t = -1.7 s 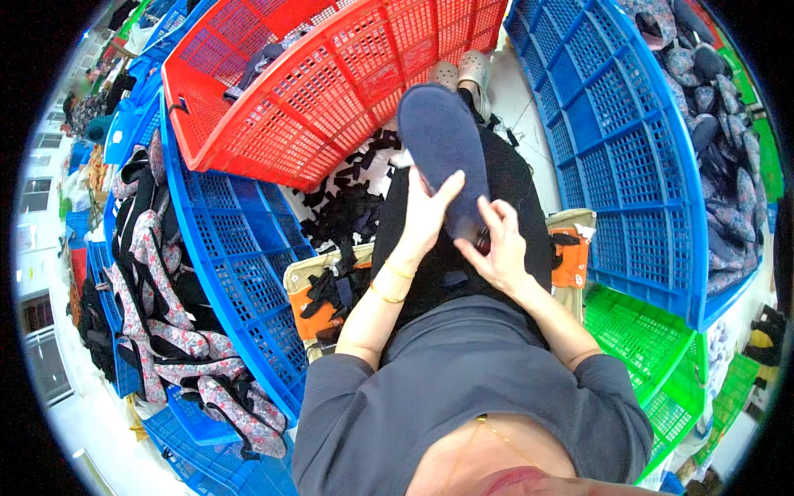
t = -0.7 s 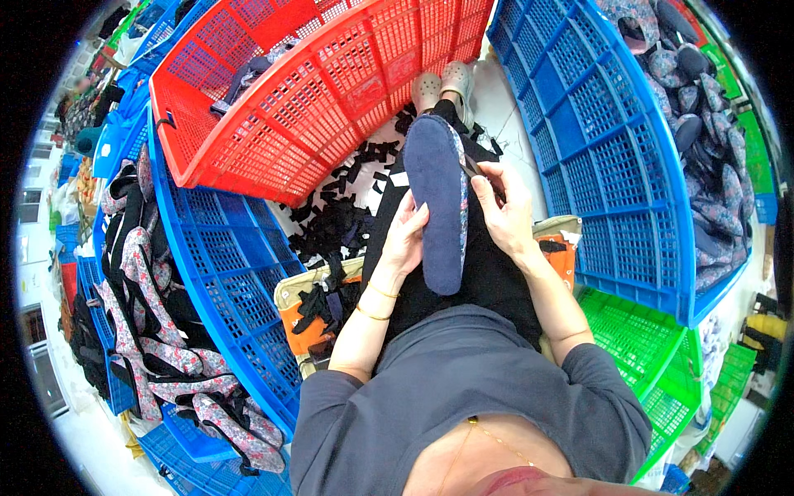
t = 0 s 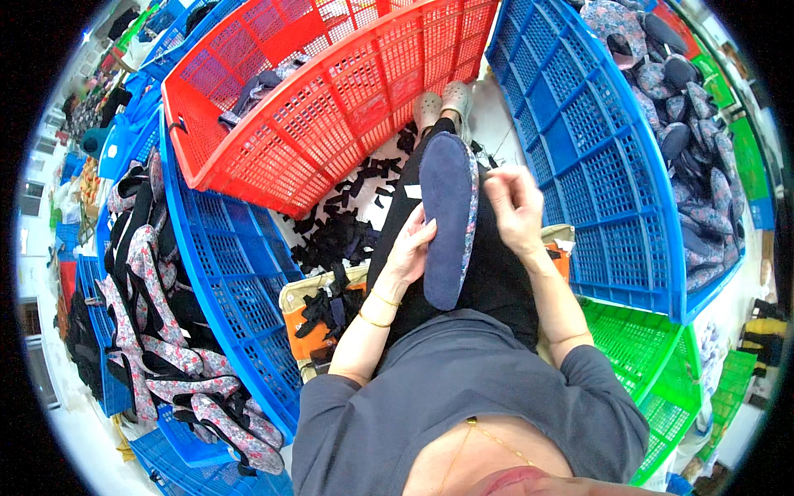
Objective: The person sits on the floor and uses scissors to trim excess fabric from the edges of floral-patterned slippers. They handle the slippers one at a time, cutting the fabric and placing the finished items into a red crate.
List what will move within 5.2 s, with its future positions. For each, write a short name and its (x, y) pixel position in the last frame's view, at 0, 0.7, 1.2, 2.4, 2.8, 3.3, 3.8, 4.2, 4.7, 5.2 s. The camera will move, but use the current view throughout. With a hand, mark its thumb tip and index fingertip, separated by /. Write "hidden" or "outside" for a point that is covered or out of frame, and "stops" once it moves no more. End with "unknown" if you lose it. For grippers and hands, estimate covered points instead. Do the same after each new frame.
small dark thread snips: (493, 165) hidden hidden (581, 99) (500, 182) (501, 175) (495, 193) (488, 189) (499, 177) (478, 253)
floral slipper with navy sole: (449, 217) (274, 24) hidden hidden hidden hidden hidden hidden hidden hidden
floral slipper with navy sole: hidden hidden (635, 52) (516, 130) (468, 220) (460, 217) stops
floral slipper with pink sole: (617, 27) (617, 27) (609, 14) hidden (494, 130) stops
left hand: (436, 223)/(443, 197) (272, 74)/(266, 66) (411, 177)/(402, 160) (462, 197)/(437, 155) (444, 236)/(452, 211) (468, 193)/(472, 191) (469, 181)/(469, 172) (473, 177)/(472, 170) (433, 138)/(432, 130) (467, 229)/(467, 214)
right hand: (488, 182)/(492, 173) (583, 84)/(581, 93) (630, 24)/(639, 27) (550, 97)/(544, 99) (483, 182)/(479, 191) (479, 174)/(487, 183) (489, 198)/(489, 189) (475, 196)/(480, 185) (491, 192)/(493, 192) (483, 223)/(461, 228)

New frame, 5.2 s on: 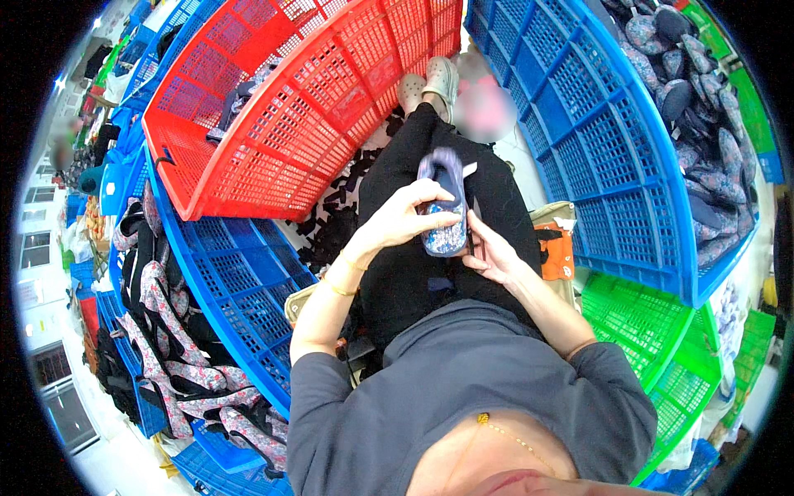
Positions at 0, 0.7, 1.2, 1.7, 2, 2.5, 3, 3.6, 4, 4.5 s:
small dark thread snips: (470, 243) (477, 231) (483, 221) (472, 173) (478, 162) (449, 178) (497, 166) (556, 154) (593, 148) (493, 190)
floral slipper with navy sole: (444, 205) (443, 158) (405, 198) (422, 206) (425, 213) (435, 224) (270, 89) hidden hidden hidden
floral slipper with navy sole: hidden hidden hidden hidden hidden hidden hidden (680, 90) (492, 84) (429, 173)
left hand: (452, 224)/(450, 208) (475, 251)/(475, 231) (410, 210)/(403, 185) (428, 224)/(418, 191) (423, 224)/(425, 195) (428, 233)/(438, 204) (254, 112)/(269, 92) (389, 162)/(385, 146) (414, 117)/(414, 92) (437, 150)/(415, 119)
right hand: (472, 212)/(450, 220) (492, 186)/(464, 190) (461, 224)/(461, 205) (445, 165)/(448, 161) (475, 166)/(468, 158) (445, 188)/(448, 175) (537, 120)/(528, 113) (686, 75)/(693, 84) (570, 146)/(571, 122) (467, 195)/(473, 172)

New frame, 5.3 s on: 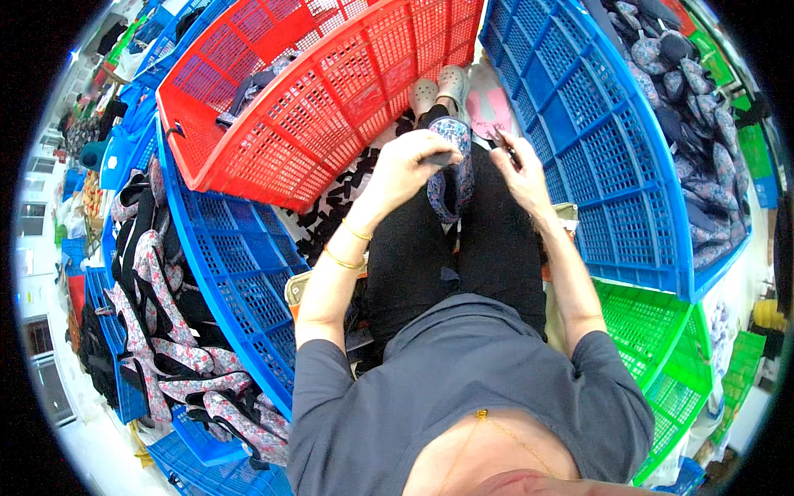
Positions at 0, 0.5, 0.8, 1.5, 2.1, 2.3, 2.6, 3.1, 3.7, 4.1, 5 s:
small dark thread snips: (506, 148) (474, 161) (468, 161) (460, 260) (496, 203) (494, 189) (497, 166) (472, 201) (471, 195) (489, 192) (520, 218)
floral slipper with navy sole: (449, 167) (450, 173) (449, 175) (426, 176) (444, 197) (446, 205) (453, 217) (446, 218) (449, 219) (439, 192) hidden
left hand: (450, 161)/(455, 151) (458, 157)/(460, 144) (458, 149)/(459, 137) (419, 186)/(419, 169) (443, 203)/(428, 177) (432, 194)/(435, 175) (433, 197)/(446, 186) (419, 195)/(438, 191) (425, 197)/(443, 192) (427, 161)/(418, 159) (430, 138)/(426, 122)
right hand: (490, 160)/(496, 139) (464, 174)/(469, 154) (464, 176)/(468, 162) (464, 251)/(435, 234) (465, 207)/(472, 186) (458, 205)/(466, 174) (461, 181)/(462, 169) (468, 207)/(466, 190) (459, 205)/(466, 189) (481, 193)/(486, 182) (731, 174)/(742, 163)

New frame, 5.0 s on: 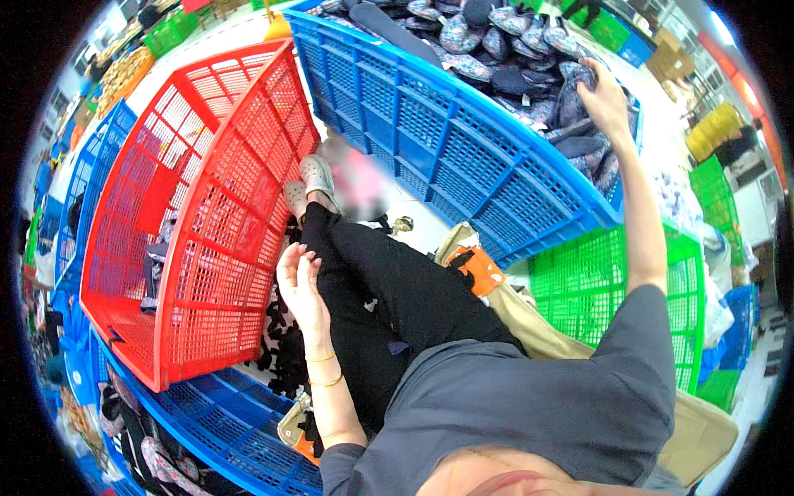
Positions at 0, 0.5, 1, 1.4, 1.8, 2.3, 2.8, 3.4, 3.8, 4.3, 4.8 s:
small dark thread snips: (420, 274) (441, 276) (391, 274) (386, 272) (352, 250) (348, 248) (367, 230) (371, 227) (385, 236) (375, 209) (364, 270)
floral slipper with navy sole: (574, 94) (340, 258) (369, 301) (363, 306) (363, 306) (364, 308) (367, 303) (374, 310) (385, 338) (383, 339) (363, 326)
left hand: (307, 257)/(298, 244) (320, 260)/(322, 223) (357, 294)/(337, 271) (334, 279)/(331, 278) (331, 260)/(324, 263) (334, 254)/(328, 255) (333, 252)/(335, 250) (356, 266)/(359, 256) (373, 291)/(375, 277) (385, 288)/(376, 283) (330, 274)/(319, 272)
right hand: (587, 86)/(592, 67) (417, 286)/(421, 250) (376, 294)/(368, 274) (378, 285)/(376, 268) (355, 259)/(356, 251) (340, 263)/(344, 257) (356, 243)/(358, 239) (345, 245)/(348, 248) (379, 257)/(394, 261) (358, 227)/(371, 236) (378, 279)/(373, 272)

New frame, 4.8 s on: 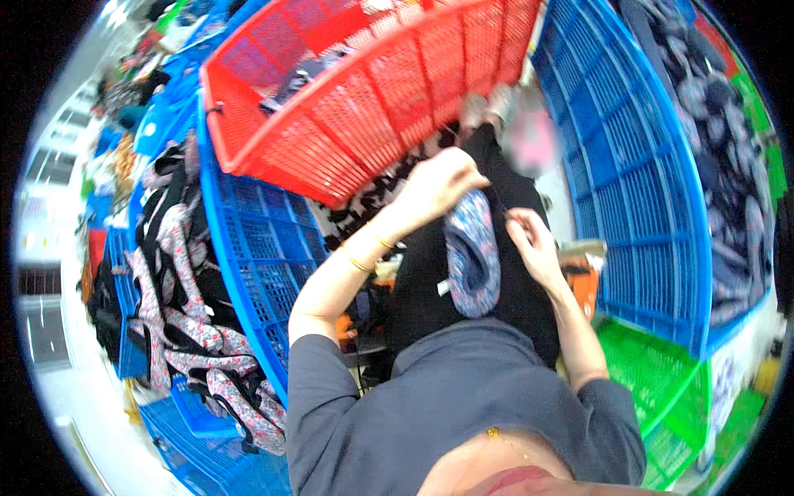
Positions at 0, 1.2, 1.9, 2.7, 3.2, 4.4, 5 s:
small dark thread snips: (506, 208) (544, 210) (559, 246) (527, 226) (531, 230) (560, 212) (676, 161)
floral slipper with navy sole: (471, 252) (500, 209) (483, 221) (486, 244) (486, 249) (496, 241) (336, 14)
left hand: (483, 187)/(473, 178) (432, 153)/(417, 138) (489, 236)/(481, 201) (485, 255)/(492, 227) (483, 255)/(494, 233) (500, 253)/(484, 214) (337, 63)/(320, 60)
right hand: (512, 225)/(510, 217) (501, 222)/(509, 196) (546, 245)/(547, 229) (516, 231)/(524, 220) (523, 237)/(532, 220) (540, 202)/(545, 211) (663, 148)/(664, 142)

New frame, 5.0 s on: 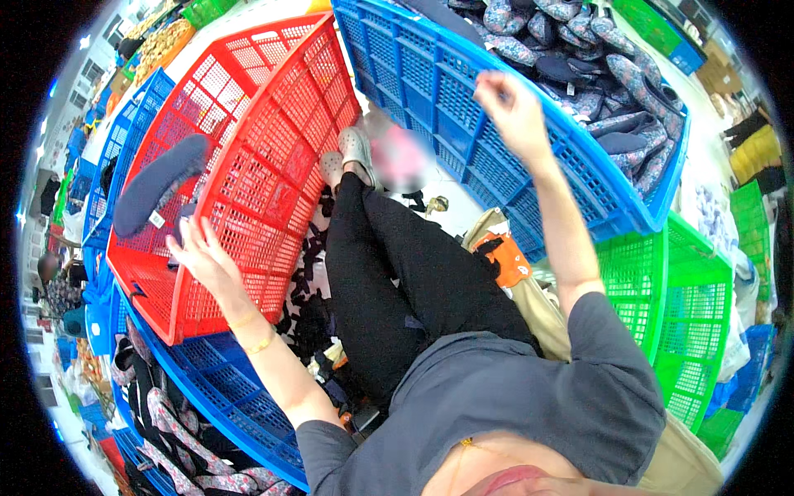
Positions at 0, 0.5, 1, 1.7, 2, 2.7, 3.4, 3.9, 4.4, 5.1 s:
small dark thread snips: (500, 91) (466, 109) (429, 131) (403, 204) (405, 221) (389, 238) (400, 232) (393, 265) (401, 243) (426, 240)
floral slipper with navy sole: hidden hidden (334, 129) (390, 261) (394, 277) (386, 272) (365, 267) (379, 289) (389, 283) (399, 288)
navy fabric strip: hidden hidden hidden (386, 210) (378, 225) (372, 248) (314, 253) (302, 290) hidden hidden
left hand: (184, 227)/(175, 228) (344, 263)/(337, 251) (282, 217)/(287, 187) (403, 295)/(387, 245) (390, 259)/(387, 244) (361, 248)/(366, 237) (317, 252)/(325, 252) (307, 302)/(292, 294) (389, 299)/(373, 266) (406, 279)/(404, 260)
right hand: (478, 90)/(479, 83) (459, 45)/(473, 53) (401, 157)/(399, 138) (387, 225)/(394, 227) (382, 239)/(381, 233) (383, 254)/(385, 233) (402, 242)/(403, 231) (395, 285)/(388, 260) (393, 273)/(387, 261) (413, 263)/(406, 253)

